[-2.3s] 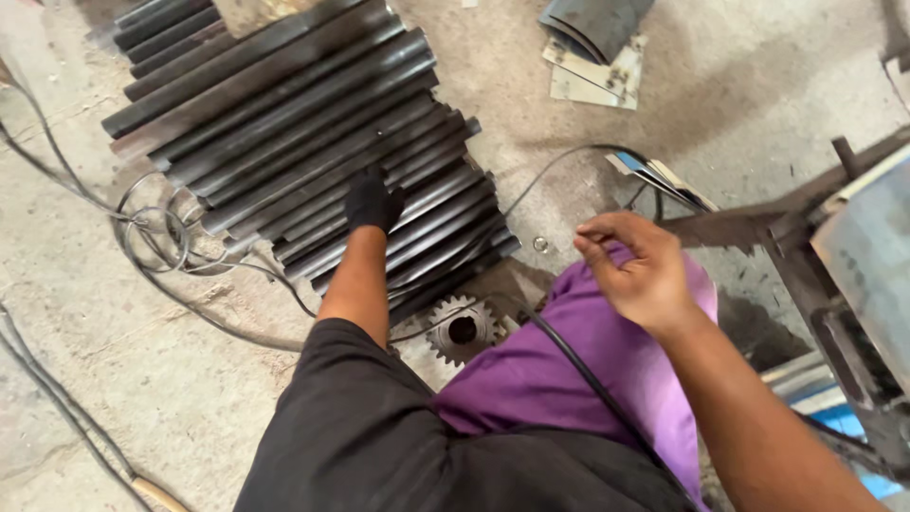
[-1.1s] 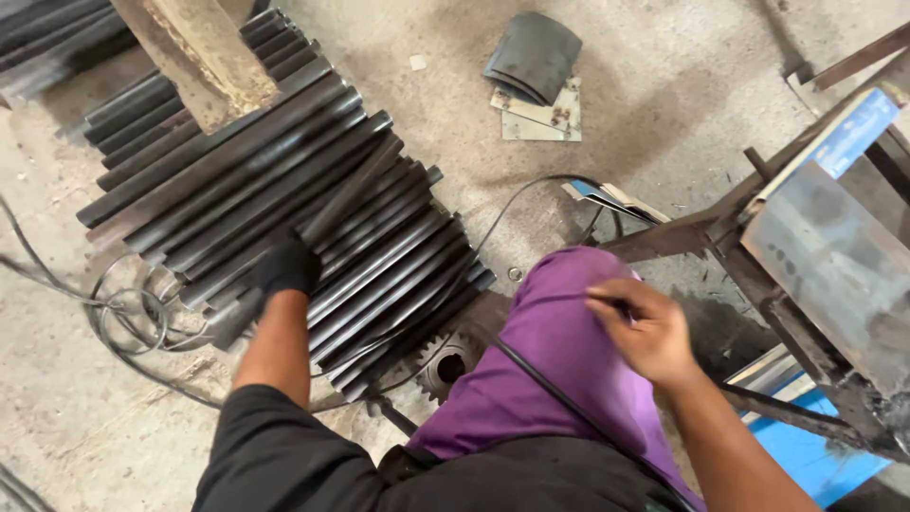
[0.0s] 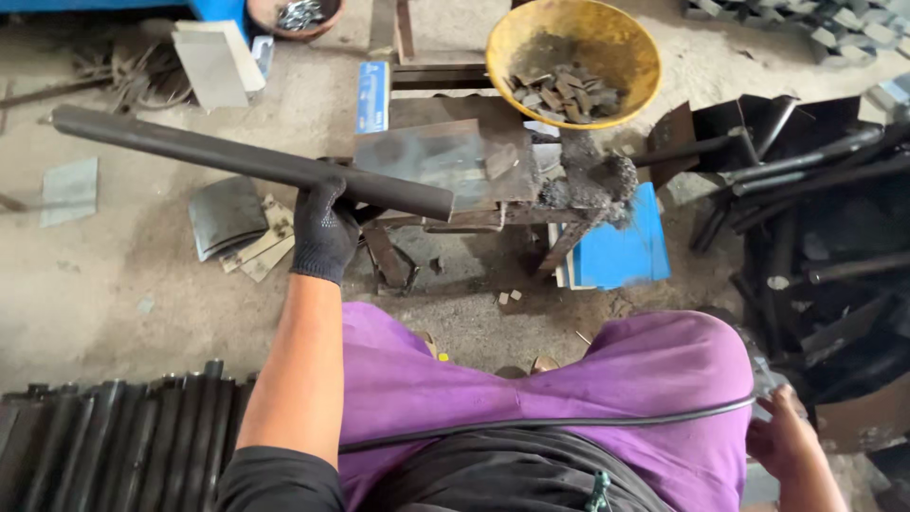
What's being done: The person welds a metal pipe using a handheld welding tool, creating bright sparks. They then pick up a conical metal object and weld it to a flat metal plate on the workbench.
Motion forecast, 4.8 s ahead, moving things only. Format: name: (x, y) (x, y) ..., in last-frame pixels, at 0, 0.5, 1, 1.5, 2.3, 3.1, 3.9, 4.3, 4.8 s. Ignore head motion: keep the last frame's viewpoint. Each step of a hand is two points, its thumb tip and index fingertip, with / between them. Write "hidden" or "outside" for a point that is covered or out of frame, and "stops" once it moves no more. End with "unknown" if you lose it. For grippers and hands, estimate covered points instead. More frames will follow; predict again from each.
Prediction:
dark steel pipe: (256, 162) (286, 159) (287, 151) (308, 151) (313, 170) (267, 123) (318, 119) (337, 125) (352, 132)
welding electrode holder with rod and cable: (765, 384) (732, 373) (753, 190) (524, 194) (515, 198) (624, 173) (592, 198) (595, 193) (596, 189)
left hand: (335, 181)/(331, 163) (345, 164)/(343, 156) (364, 165)/(359, 149) (375, 164)/(376, 147) (384, 176)/(382, 161) (359, 132)/(342, 121) (390, 133)/(376, 126) stops
right hand: (776, 383)/(747, 392) (722, 370)/(709, 363) (803, 177)/(750, 182) (556, 194)/(518, 193) (550, 191)/(509, 195) (580, 203)/(641, 154) (550, 214)/(590, 176) (555, 214)/(591, 176) (559, 212)/(594, 171)

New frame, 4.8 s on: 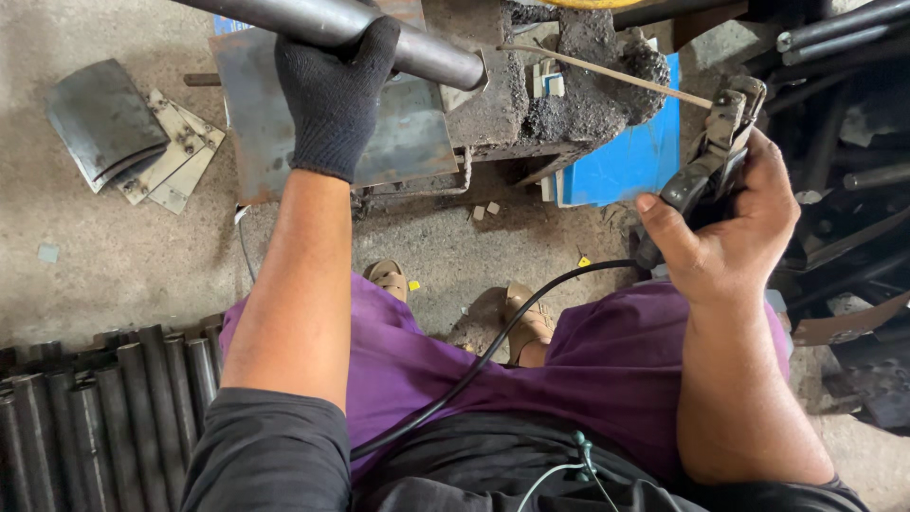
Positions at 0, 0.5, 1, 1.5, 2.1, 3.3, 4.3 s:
dark steel pipe: (324, 20) (340, 25) (347, 29) (356, 36) (358, 35) (351, 27) (353, 18)
welding electrode holder with rod and cable: (711, 164) (706, 161) (701, 160) (684, 169) (668, 177) (646, 181) (648, 182)
left hand: (391, 29)/(354, 16) (394, 29)/(347, 14) (389, 28)/(344, 12) (393, 21)/(351, 24) (394, 21)/(350, 17) (383, 8)/(375, 38) outside/(367, 7)
right hand: (652, 193)/(707, 132) (641, 191)/(699, 127) (640, 194)/(695, 130) (616, 199)/(682, 131) (600, 208)/(670, 131) (587, 205)/(656, 130) (594, 209)/(657, 135)

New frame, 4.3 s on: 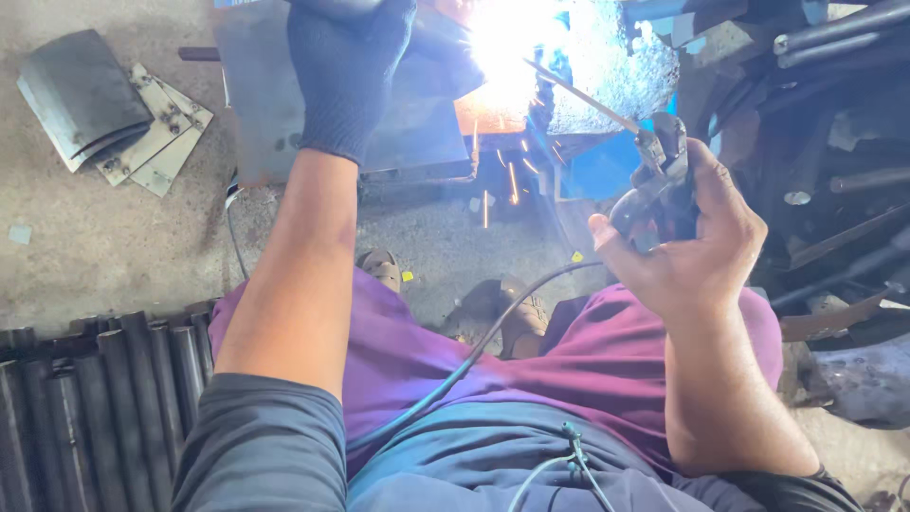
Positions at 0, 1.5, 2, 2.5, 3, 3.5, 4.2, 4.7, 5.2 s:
dark steel pipe: (373, 7) (405, 19) (378, 2) outside outside outside (418, 5) (412, 11) outside
welding electrode holder with rod and cable: (655, 189) (712, 190) (668, 233) (584, 259) (583, 251) (598, 249) (628, 243) (635, 250) (656, 237)
curved steel plate with end flange: (357, 94) (357, 94) (357, 94) (357, 94) (357, 94) (357, 94) (357, 94) (357, 94) (331, 82)
left hand: outside (427, 6)/(406, 22) (410, 1)/outside outside outside outside outside outside/(390, 0) unknown
right hand: (601, 213)/(667, 145) (638, 211)/(724, 150) (606, 260)/(664, 203) (551, 282)/(592, 229) (552, 267)/(584, 218) (565, 258)/(604, 207) (606, 252)/(623, 213) (607, 259)/(640, 219) (610, 248)/(657, 202)

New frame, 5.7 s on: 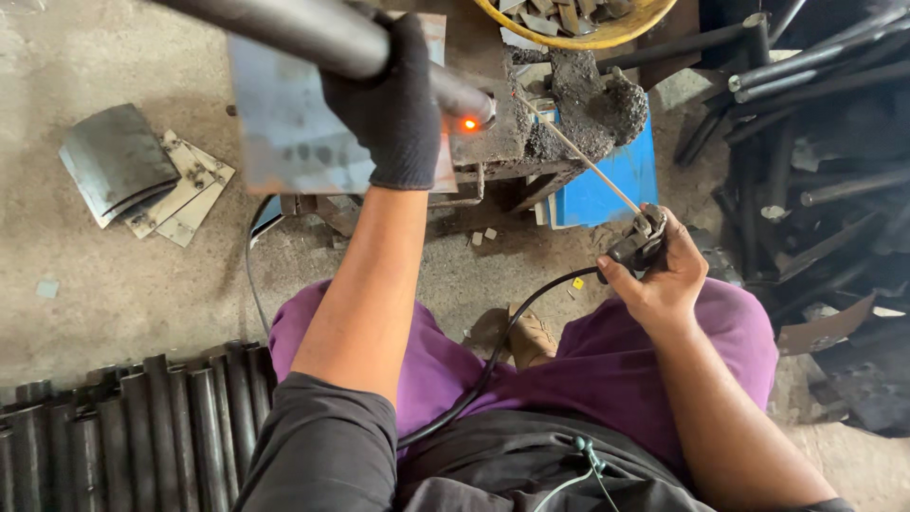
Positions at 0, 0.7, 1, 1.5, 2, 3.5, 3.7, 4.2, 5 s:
dark steel pipe: (334, 38) (380, 30) (305, 25) (290, 33) (310, 33) (279, 8) (271, 6) (294, 14) (469, 231)
welding electrode holder with rod and cable: (637, 245) (610, 231) (591, 233) (594, 227) (582, 236) (816, 322) (724, 337) (682, 346) hidden
curved steel plate with end flange: (341, 114) (531, 59) (536, 57) (511, 61) (521, 58) (536, 53) (531, 45) (622, 60) (460, 261)
left hand: (413, 23)/(374, 13) (430, 20)/(406, 11) (384, 25)/(351, 9) (362, 24)/(330, 10) (373, 22)/(344, 7) (399, 48)/(366, 24) (397, 54)/(368, 24) (378, 5)/outside (454, 228)/(468, 223)
right hand: (604, 259)/(643, 208) (574, 254)/(620, 201) (557, 252)/(602, 197) (558, 244)/(600, 193) (551, 252)/(593, 201) (875, 275)/(858, 260) (737, 327)/(725, 318) (673, 339)/(665, 347) (598, 195)/(609, 213)

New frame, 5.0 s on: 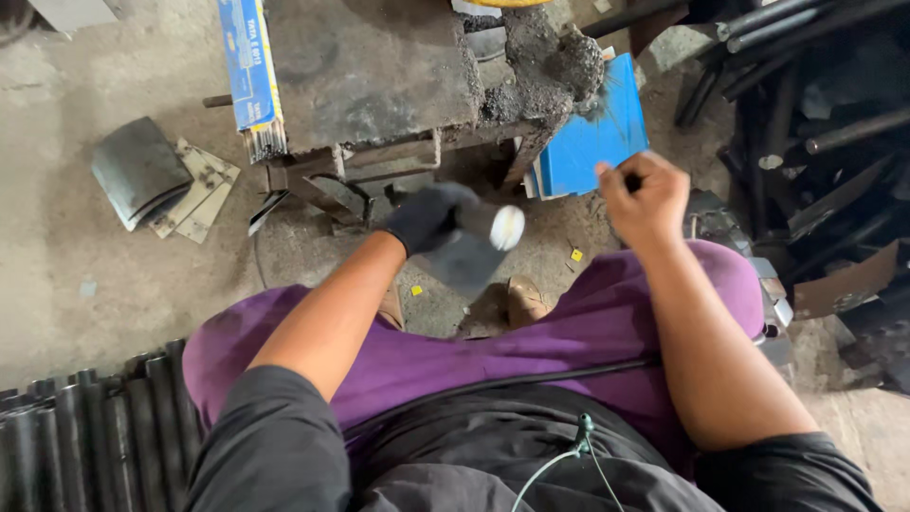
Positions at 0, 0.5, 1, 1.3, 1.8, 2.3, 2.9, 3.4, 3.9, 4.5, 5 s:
dark steel pipe: (476, 220) (461, 264) (468, 261) (467, 242) (473, 220) stops
curved steel plate with end flange: (462, 256) (446, 226) (450, 222) (455, 215) (461, 212) (463, 207) (456, 200) (453, 204) stops
left hand: (461, 220)/(475, 213) (469, 264)/(472, 268) (465, 254)/(477, 248) (483, 265)/(449, 244) (508, 276)/(468, 265) (509, 273)/(496, 281) (487, 240)/(482, 243) (505, 245)/(486, 236) (507, 251)/(493, 241) (513, 294)/(534, 263) (509, 295)/(536, 272)
right hand: (601, 163)/(617, 181) (588, 191)/(603, 199) (576, 190)/(592, 193) (569, 166)/(585, 173) (567, 176)/(580, 180) (570, 171)/(585, 175) (572, 172)/(585, 174) (568, 172)/(581, 178) (567, 177)/(580, 179) stops

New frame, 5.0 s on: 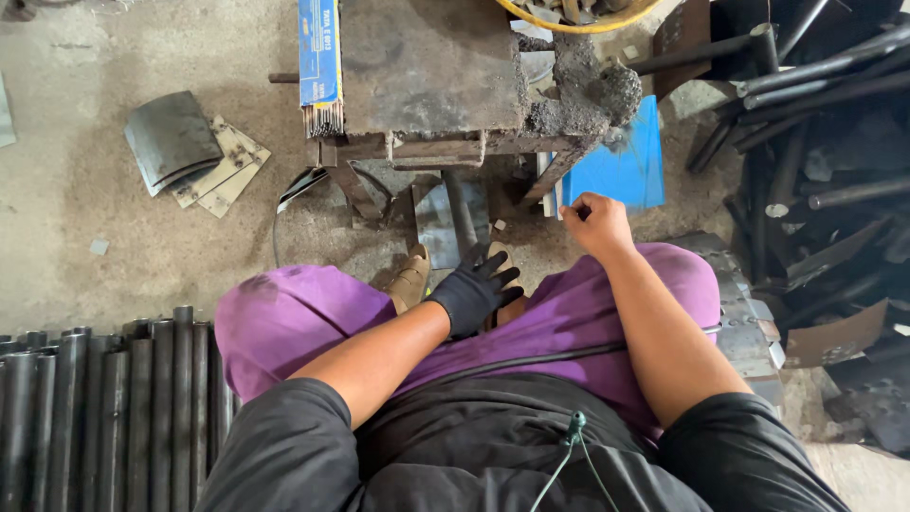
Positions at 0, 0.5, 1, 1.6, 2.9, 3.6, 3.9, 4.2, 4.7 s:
left hand: (489, 309)/(517, 292) (477, 305)/(501, 241) (418, 249)/(390, 188) (435, 283)/(436, 217) (475, 293)/(496, 274) (439, 267)/(433, 197) (441, 273)/(445, 204) (466, 277)/(486, 259) (492, 266)/(498, 257)
right hand: (563, 209)/(575, 211) (563, 208)/(575, 212) (566, 204)/(577, 210) (570, 205)/(582, 211) (568, 206)/(580, 211) (569, 210)/(580, 216) (569, 209)/(581, 215) (566, 207)/(579, 213) (590, 214)/(600, 220)

